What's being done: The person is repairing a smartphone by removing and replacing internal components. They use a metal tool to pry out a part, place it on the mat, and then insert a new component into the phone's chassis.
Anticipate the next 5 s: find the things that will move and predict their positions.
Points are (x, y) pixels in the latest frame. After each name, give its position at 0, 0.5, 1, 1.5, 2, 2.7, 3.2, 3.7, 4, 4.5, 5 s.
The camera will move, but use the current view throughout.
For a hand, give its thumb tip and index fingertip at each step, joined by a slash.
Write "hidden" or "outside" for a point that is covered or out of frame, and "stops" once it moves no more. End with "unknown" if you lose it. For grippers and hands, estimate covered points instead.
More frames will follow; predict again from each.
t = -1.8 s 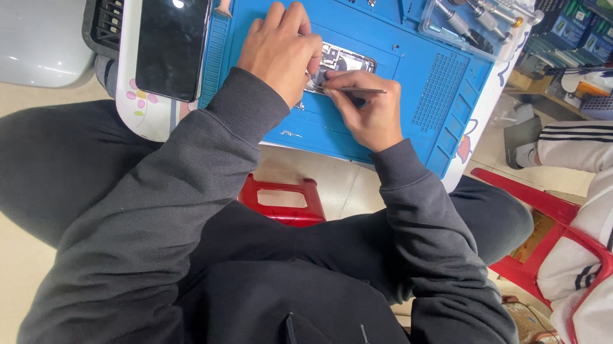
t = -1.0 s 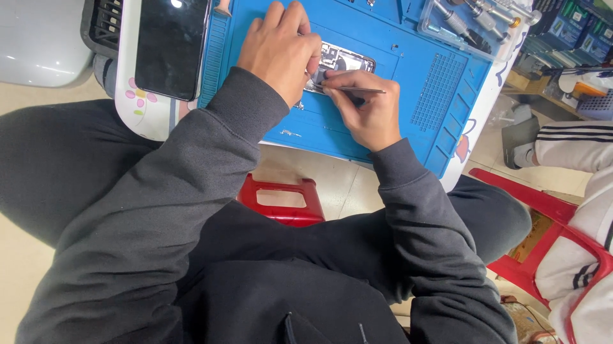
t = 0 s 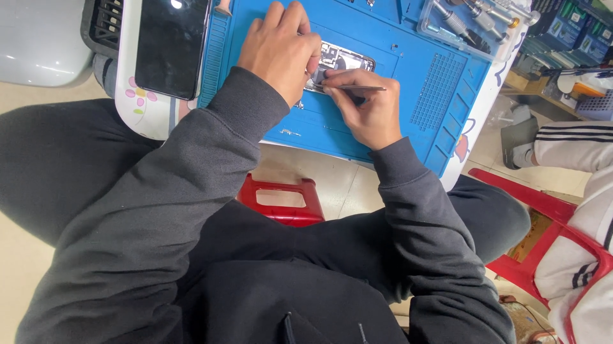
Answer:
metal tweezers: (351, 88) (352, 87) (352, 86) (351, 88) (351, 86) (349, 89) (350, 89) (384, 75) (390, 85) (390, 87) (362, 88)
left hand: (290, 63)/(303, 70) (291, 62)/(303, 70) (293, 63)/(304, 69) (292, 63)/(304, 69) (295, 63)/(304, 69) (292, 62)/(304, 70) (291, 61)/(303, 71) (332, 81)/(326, 74) (351, 100)/(344, 111) (345, 188)/(333, 195) (326, 92)/(337, 90)
right hand: (327, 86)/(327, 88) (327, 85)/(328, 87) (328, 85)/(327, 86) (326, 86)/(327, 87) (327, 83)/(327, 85) (325, 88)/(326, 85) (327, 86)/(326, 85) (353, 77)/(353, 74) (365, 92)/(362, 93) (353, 85)/(360, 75) (329, 83)/(331, 84)

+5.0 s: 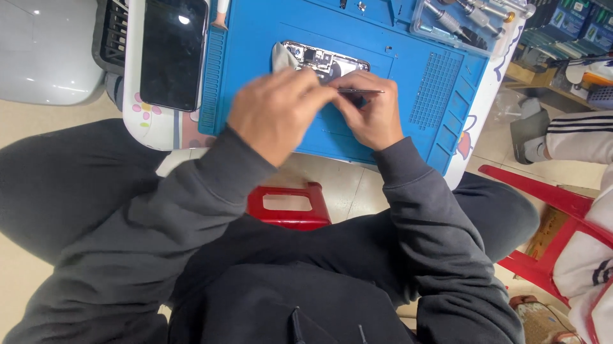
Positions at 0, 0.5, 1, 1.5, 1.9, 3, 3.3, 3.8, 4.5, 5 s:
metal tweezers: (354, 91) (347, 93) (346, 92) (347, 92) (346, 92) (345, 94) (346, 93) (346, 91) (366, 72) (368, 78)
left hand: (319, 97)/(329, 95) (282, 80)/(288, 78) (281, 82)/(289, 77) (281, 81)/(288, 80) (282, 81)/(288, 79) (282, 81)/(286, 80) (290, 79)/(287, 81) (288, 79)/(289, 81) (298, 68)/(279, 42) (300, 56)/(288, 16)
right hand: (322, 88)/(325, 88) (321, 94)/(322, 91) (321, 90)/(322, 91) (322, 93)/(322, 93) (321, 92)/(321, 92) (320, 93)/(320, 91) (320, 93)/(319, 91) (320, 91)/(320, 91) (338, 74)/(337, 68) (342, 78)/(343, 72)

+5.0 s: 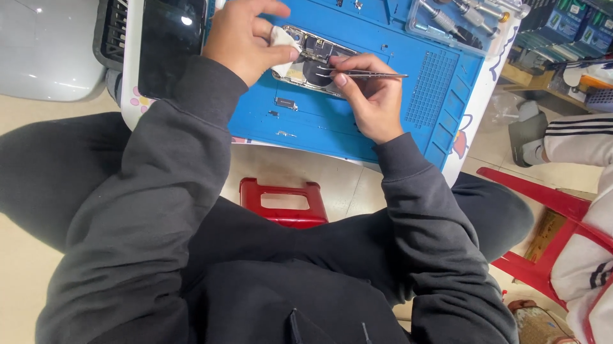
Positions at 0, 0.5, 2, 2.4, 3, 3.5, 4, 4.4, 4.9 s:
metal tweezers: (364, 75) (349, 90) (342, 91) (342, 92) (350, 85) (343, 93) (339, 98) (340, 97) (347, 87)
left hand: (298, 53)/(286, 13) (301, 57)/(295, 33) (302, 53)/(295, 27) stops
right hand: (338, 74)/(340, 69) (322, 83)/(326, 84) (319, 85)/(320, 85) (318, 84)/(319, 84) (323, 81)/(323, 82) (320, 84)/(320, 85) (318, 85)/(317, 86) (318, 84)/(317, 85) (322, 82)/(321, 83)

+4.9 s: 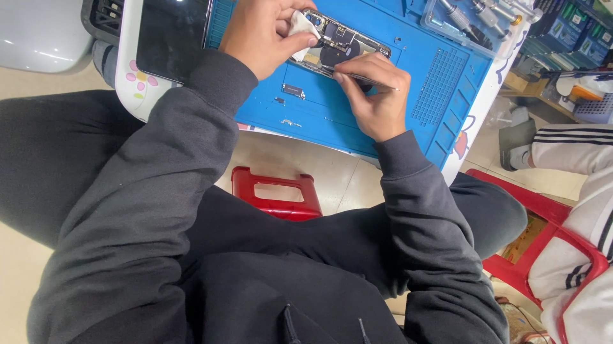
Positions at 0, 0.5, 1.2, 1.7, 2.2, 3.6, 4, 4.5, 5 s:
metal tweezers: (362, 78) (338, 98) (390, 109) (418, 161) (424, 153) (444, 153) (459, 126) (478, 133) (499, 141)
open smartphone chassis: (341, 48) (338, 47) (337, 51) (337, 51) (338, 52) (336, 53) (327, 53) (329, 53) (333, 53)
right hand: (337, 70)/(335, 72) (306, 85)/(308, 74) (385, 144)/(371, 56) (393, 125)/(359, 127) (383, 132)/(364, 123) (406, 134)/(389, 142) (426, 121)/(394, 98) (462, 109)/(408, 141) (451, 110)/(448, 106)

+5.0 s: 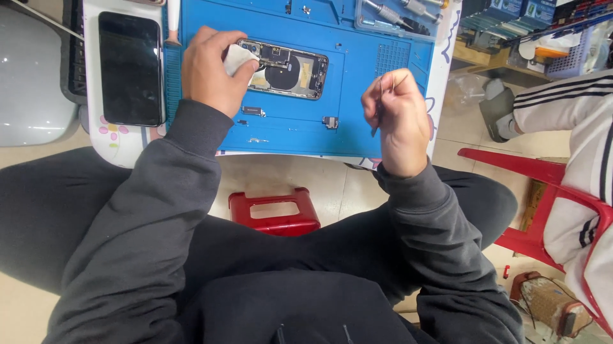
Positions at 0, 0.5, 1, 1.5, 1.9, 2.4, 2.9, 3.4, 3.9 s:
metal tweezers: (378, 113) (408, 88) (378, 102) stops
small black phone component: hidden hidden hidden hidden hidden hidden hidden outside (310, 75)
left hand: (255, 60)/(244, 35) (256, 60)/(243, 36) (255, 61)/(232, 31) (247, 72)/(237, 60) (244, 69)/(236, 64) (245, 71)/(236, 61) (244, 71)/(235, 61) (244, 71)/(235, 59) (251, 67)/(229, 35)
right hand: (387, 97)/(382, 93) (410, 69)/(411, 61) (404, 45)/(410, 53) outside outside outside outside outside (317, 73)/(319, 72)

